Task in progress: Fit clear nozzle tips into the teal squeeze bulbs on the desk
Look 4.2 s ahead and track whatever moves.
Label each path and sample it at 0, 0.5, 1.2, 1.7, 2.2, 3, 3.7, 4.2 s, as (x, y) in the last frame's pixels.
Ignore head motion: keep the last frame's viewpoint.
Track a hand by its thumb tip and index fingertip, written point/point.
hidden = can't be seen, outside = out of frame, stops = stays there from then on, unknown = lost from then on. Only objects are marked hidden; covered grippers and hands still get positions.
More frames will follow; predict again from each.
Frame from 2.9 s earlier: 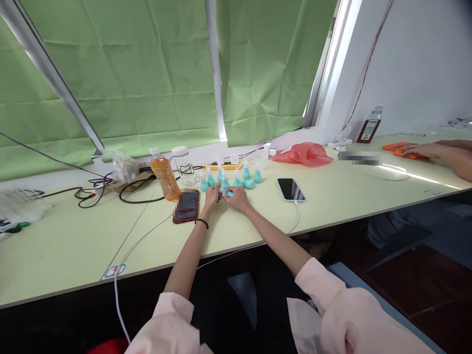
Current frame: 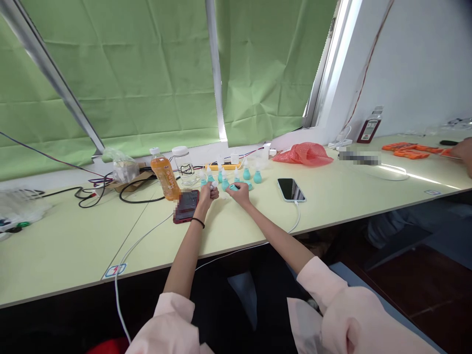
teal squeeze bulb: (249, 186) (249, 186) (248, 183) (247, 181) (239, 177) (236, 179) (231, 183) (231, 186)
left hand: (218, 182)/(219, 182) (220, 188)/(217, 190) (220, 194)/(221, 194) (221, 188)/(222, 185) (221, 179)/(222, 179) (219, 178)/(225, 183) (221, 182)/(221, 183) (219, 182)/(219, 183)
right hand: (228, 189)/(228, 193) (229, 185)/(229, 185) (245, 185)/(242, 180) (245, 182)/(246, 177) (243, 174)/(243, 174) (240, 178)/(237, 175) (234, 186)/(232, 181) (229, 190)/(230, 184)

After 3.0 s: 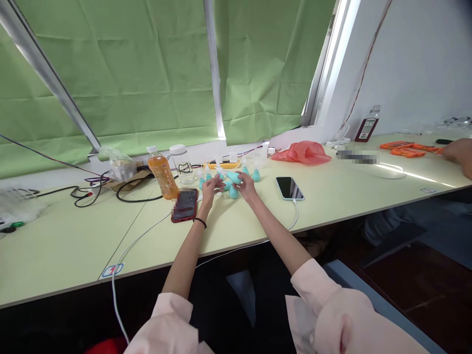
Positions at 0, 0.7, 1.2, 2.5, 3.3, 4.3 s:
teal squeeze bulb: (235, 178) (230, 181) (230, 185) (234, 184) (231, 185) (228, 188)
right hand: (239, 177)/(236, 173) (233, 185)/(231, 180) (228, 189)/(229, 183) (232, 186)/(234, 184) (231, 188)/(232, 185) (225, 189)/(228, 184)

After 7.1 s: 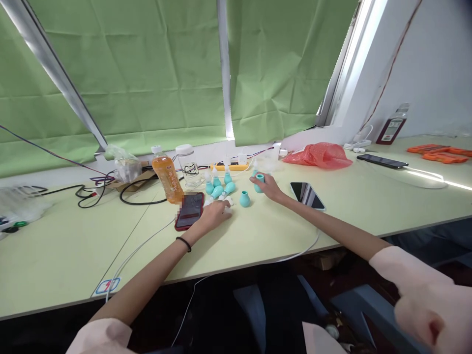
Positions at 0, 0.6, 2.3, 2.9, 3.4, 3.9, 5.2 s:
teal squeeze bulb: (260, 183) (258, 196) stops
teal squeeze bulb: (229, 188) (229, 186) (235, 188) (236, 192) (233, 190) (249, 207) (251, 219)
clear nozzle connector: hidden hidden hidden hidden hidden (235, 211) (241, 219)
left hand: (231, 215)/(230, 208) (226, 190)/(221, 190) (229, 197)/(224, 202) (233, 203)/(227, 209) (229, 200)/(223, 206) (233, 213)/(234, 208) (236, 218)/(240, 223)
right hand: (252, 177)/(257, 184) (251, 196)/(257, 196) unknown

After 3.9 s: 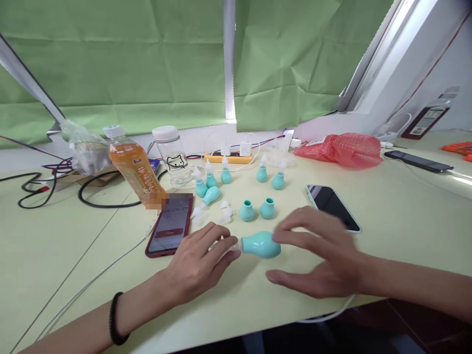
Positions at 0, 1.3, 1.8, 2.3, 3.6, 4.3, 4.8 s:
teal squeeze bulb: (263, 245) (262, 258) (265, 245) (270, 242) (270, 233) (281, 229) (269, 214)
clear nozzle connector: (237, 247) (244, 249) (244, 243) (248, 241) (246, 231) (245, 262) (254, 227)
translucent white nozzle tip: hidden hidden hidden (234, 237) hidden (229, 223) (229, 223)
left hand: (234, 250)/(237, 243) (237, 250)/(243, 257) (233, 244)/(237, 245) (223, 233)/(234, 226) (233, 238)/(233, 228) (249, 270)/(240, 263) (244, 256)/(261, 240)
right hand: (272, 273)/(268, 243) (256, 258)/(250, 246) (254, 252)/(255, 243) (257, 248)/(256, 238) (257, 238)/(261, 230) (273, 245)/(268, 233) (265, 218)/(265, 206)

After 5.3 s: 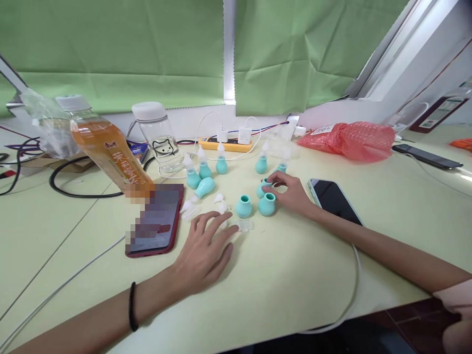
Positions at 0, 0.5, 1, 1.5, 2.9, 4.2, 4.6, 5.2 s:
teal squeeze bulb: (205, 187) (204, 187) (247, 225) (268, 260) (264, 242) (266, 240) (269, 241) (268, 245)
clear nozzle connector: (194, 199) (205, 209) (222, 224) (238, 262) (240, 244) (242, 240) (244, 241) (240, 244)
translucent white nozzle tip: (187, 206) (198, 220) (211, 239) (228, 261) (188, 237) stops
left hand: (227, 246)/(238, 230) (206, 195)/(189, 200) (231, 228)/(229, 216) (235, 241)/(222, 273) (233, 256)/(241, 252) (235, 243)/(240, 236) (229, 241)/(241, 237) (231, 240)/(238, 227)
right hand: (266, 187)/(268, 184) (279, 182)/(278, 179) (262, 247)/(267, 216) (258, 271)/(249, 252) (249, 244)/(258, 250) (252, 240)/(258, 246) (256, 240)/(260, 244) (255, 253)/(251, 239)

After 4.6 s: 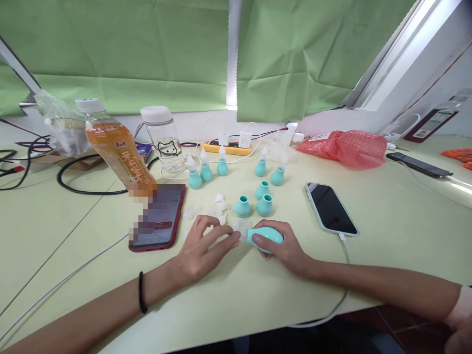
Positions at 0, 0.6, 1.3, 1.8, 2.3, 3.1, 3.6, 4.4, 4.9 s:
teal squeeze bulb: (265, 237) (264, 240) (281, 281) (313, 201) (282, 198) (285, 203) stops
teal squeeze bulb: (195, 180) (195, 180) (195, 180) (195, 180) (195, 180) (195, 177) (213, 287) (197, 227) (241, 244)
teal squeeze bulb: (206, 173) (206, 173) (206, 173) (206, 173) (206, 173) (206, 166) (267, 265) (269, 240) (273, 232)
clear nozzle connector: (243, 236) (238, 238) (248, 293) (226, 243) stops
left hand: (228, 237)/(239, 232) (230, 235)/(237, 224) (264, 298)/(244, 305) (222, 247)/(216, 243) (231, 226)/(216, 210) (206, 150)/(200, 150) (267, 216)/(255, 230) (232, 201)/(215, 200) (222, 169)/(228, 204)
right hand: (253, 236)/(257, 241) (252, 248)/(249, 236) (273, 295)/(264, 294) (311, 211)/(297, 199) (281, 198)/(280, 189) (297, 189)/(303, 177) (253, 230)/(237, 250) (252, 225)/(254, 235) (250, 253)/(258, 231)

